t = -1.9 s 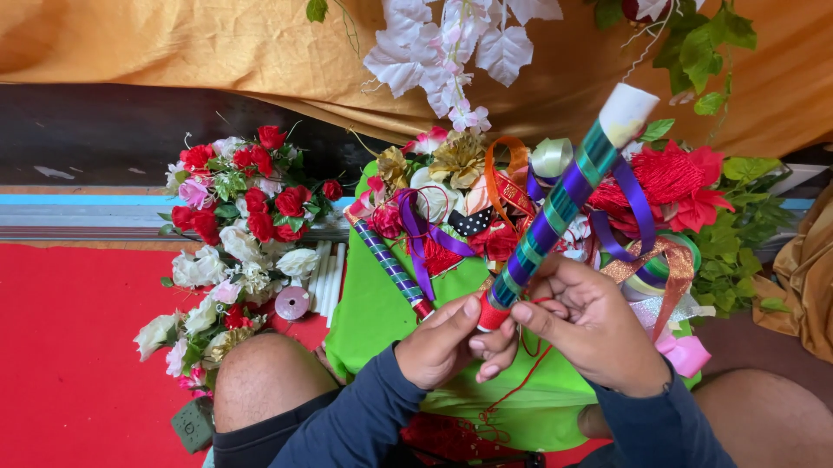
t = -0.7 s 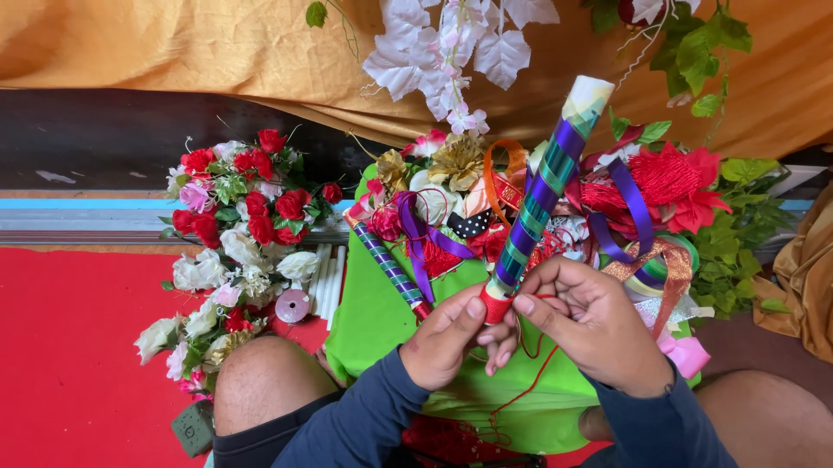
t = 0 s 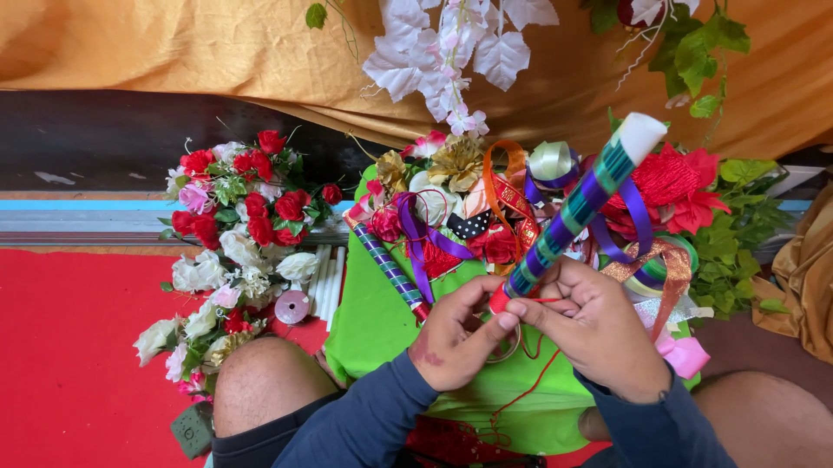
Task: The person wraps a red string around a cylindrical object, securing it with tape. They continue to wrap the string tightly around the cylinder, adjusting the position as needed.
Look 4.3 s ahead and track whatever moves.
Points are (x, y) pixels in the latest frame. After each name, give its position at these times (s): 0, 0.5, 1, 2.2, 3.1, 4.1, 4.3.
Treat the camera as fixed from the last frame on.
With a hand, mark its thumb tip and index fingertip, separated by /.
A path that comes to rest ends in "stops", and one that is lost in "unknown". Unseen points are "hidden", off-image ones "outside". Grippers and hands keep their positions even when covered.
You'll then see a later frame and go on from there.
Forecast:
green and purple ribbon-wrapped tube: (574, 213) (529, 193) (529, 195) (539, 197) (541, 233) (530, 206) (534, 217)
left hand: (511, 313)/(517, 296) (494, 295)/(512, 291) (488, 302)/(512, 309) (506, 309)/(513, 289) (498, 332)/(519, 338) (495, 316)/(517, 314) (493, 327)/(516, 336)
right hand: (513, 305)/(545, 308) (519, 296)/(525, 301) (521, 306)/(523, 310) (516, 302)/(528, 298) (525, 332)/(525, 329) (527, 301)/(531, 305) (525, 315)/(516, 296)

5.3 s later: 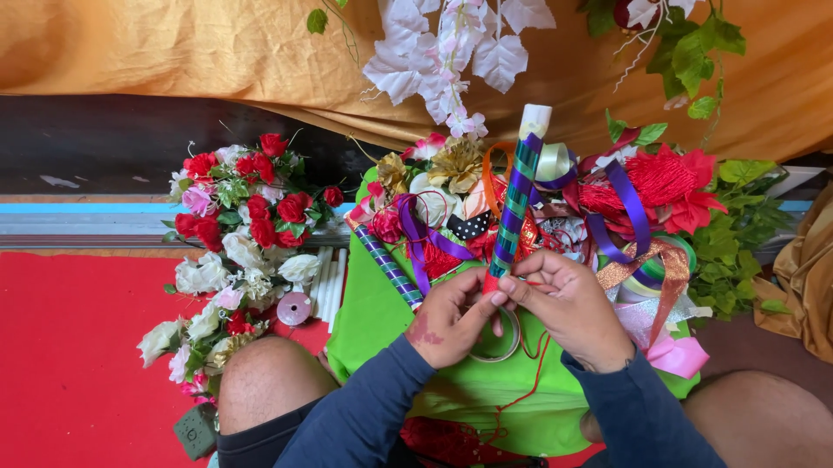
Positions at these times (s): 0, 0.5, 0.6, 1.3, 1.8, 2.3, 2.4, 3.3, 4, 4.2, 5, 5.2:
green and purple ribbon-wrapped tube: (515, 202) (507, 193) (518, 197) (536, 162) (527, 190) (548, 209) (547, 205) (540, 208) (521, 187) (533, 193) (537, 197) (536, 190)
red string: (540, 361) (545, 361) (546, 361) (546, 345) (550, 359) (545, 352) (546, 355) (546, 356) (553, 360) stops
left hand: (503, 293)/(510, 292) (484, 280)/(511, 279) (483, 281)/(511, 287) (494, 252)/(516, 248) (486, 274)/(516, 282) (492, 284)/(526, 292) (497, 282)/(526, 283) (493, 298)/(524, 318) (496, 281)/(514, 263) (498, 284)/(522, 266) (516, 293)/(517, 269) (506, 282)/(519, 268)
right hand: (499, 280)/(506, 277) (506, 277)/(502, 273) (507, 278)/(505, 268) (507, 243)/(511, 243) (515, 273)/(512, 274) (501, 286)/(491, 286) (508, 281)/(503, 284) (520, 288)/(508, 278) (516, 276)/(517, 271) (517, 278)/(514, 274) (514, 279)/(525, 276) (525, 277)/(527, 272)

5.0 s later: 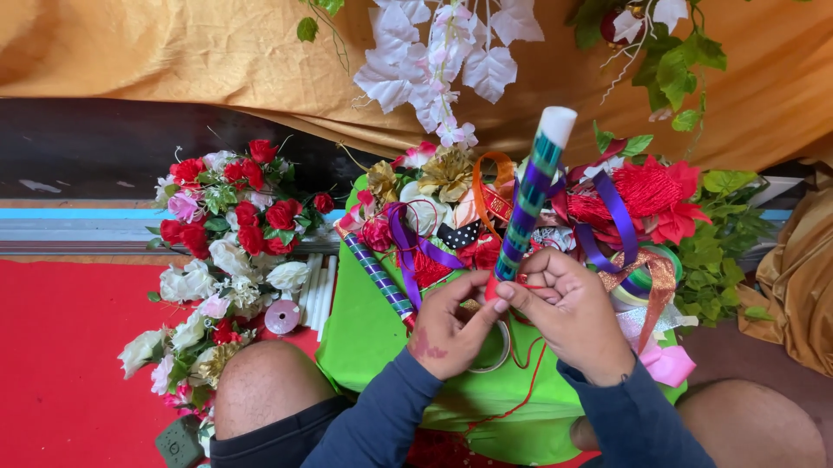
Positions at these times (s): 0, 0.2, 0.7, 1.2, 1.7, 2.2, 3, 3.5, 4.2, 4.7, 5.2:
green and purple ribbon-wrapped tube: (526, 205) (525, 199) (541, 229) (529, 206) (541, 219) (525, 218) (530, 212) (540, 236) (524, 205) (534, 235) (511, 208)
left hand: (505, 302)/(506, 277) (495, 291)/(508, 277) (491, 325)/(520, 337) (500, 298)/(503, 271) (494, 309)/(516, 313) (509, 308)/(509, 282) (489, 309)/(520, 309) (489, 329)/(524, 346) (493, 295)/(511, 295) (492, 321)/(528, 336) (496, 299)/(513, 292)
right hand: (503, 287)/(515, 285) (514, 285)/(516, 281) (523, 316)/(507, 309) (503, 288)/(513, 287) (518, 301)/(512, 285) (502, 294)/(529, 295) (521, 298)/(525, 296) (524, 321)/(498, 301) (515, 290)/(520, 296) (519, 316)/(524, 321) (514, 288)/(520, 293)

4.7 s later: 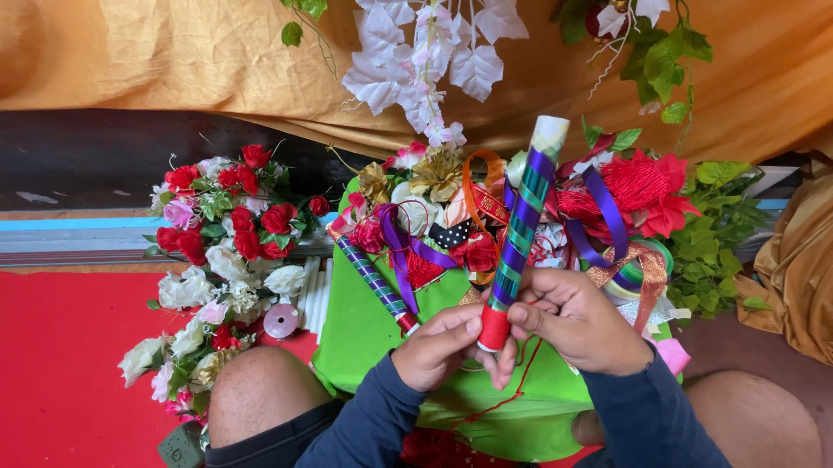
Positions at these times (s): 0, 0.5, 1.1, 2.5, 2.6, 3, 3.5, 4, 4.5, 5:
green and purple ribbon-wrapped tube: (522, 233) (499, 206) (516, 232) (487, 224) (487, 228) (502, 263) (506, 227) (367, 184) (478, 209) (503, 221)
red string: (528, 365) (534, 360) (536, 367) (530, 366) (531, 365) (526, 373) (526, 369) (513, 370) (448, 360) (452, 399)
left hand: (482, 320)/(520, 334) (486, 298)/(504, 291) (482, 311)/(519, 317) (463, 288)/(488, 313) (457, 290)/(485, 324) (466, 311)/(490, 348) (472, 291)/(488, 303) (372, 250)/(406, 262) (438, 279)/(453, 288) (465, 287)/(478, 287)
right hand: (509, 315)/(515, 319) (504, 286)/(511, 291) (500, 310)/(504, 323) (492, 301)/(500, 304) (492, 304)/(498, 307) (489, 332)/(473, 327) (490, 301)/(499, 303) outside/(750, 467) (509, 347)/(516, 336) (478, 311)/(485, 304)

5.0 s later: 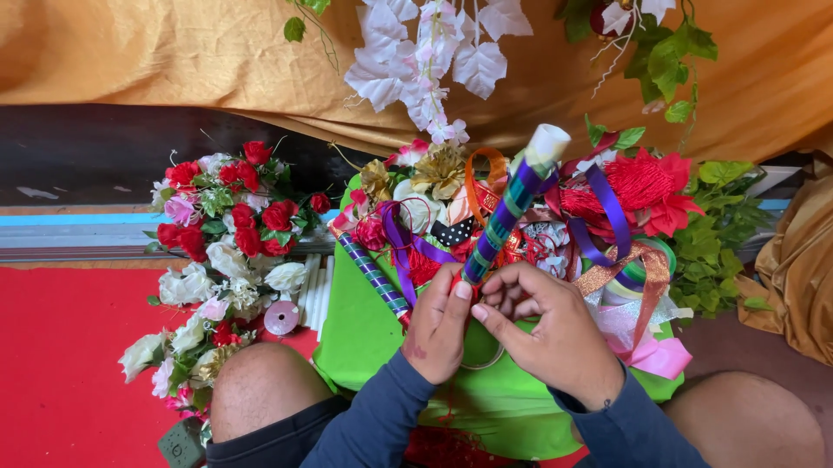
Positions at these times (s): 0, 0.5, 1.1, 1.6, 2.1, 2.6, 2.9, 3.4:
green and purple ribbon-wrapped tube: (504, 218) (504, 218) (504, 239) (524, 249) (503, 221) (520, 255) (516, 231) (509, 231)
red string: (452, 396) (481, 357) (529, 366) (524, 367) (529, 365) stops
left hand: (465, 285)/(478, 284) (466, 285)/(486, 290) (460, 301)/(484, 335) (473, 305)/(510, 345) (467, 284)/(483, 294) (471, 309)/(492, 354) (481, 294)/(513, 305) (478, 299)/(498, 315)
right hand: (478, 309)/(485, 301) (497, 295)/(492, 288) (495, 311)/(500, 304) (502, 323)/(490, 312) (491, 293)/(502, 296) (500, 326)/(482, 299) (503, 305)/(505, 302) (504, 306)/(497, 294)

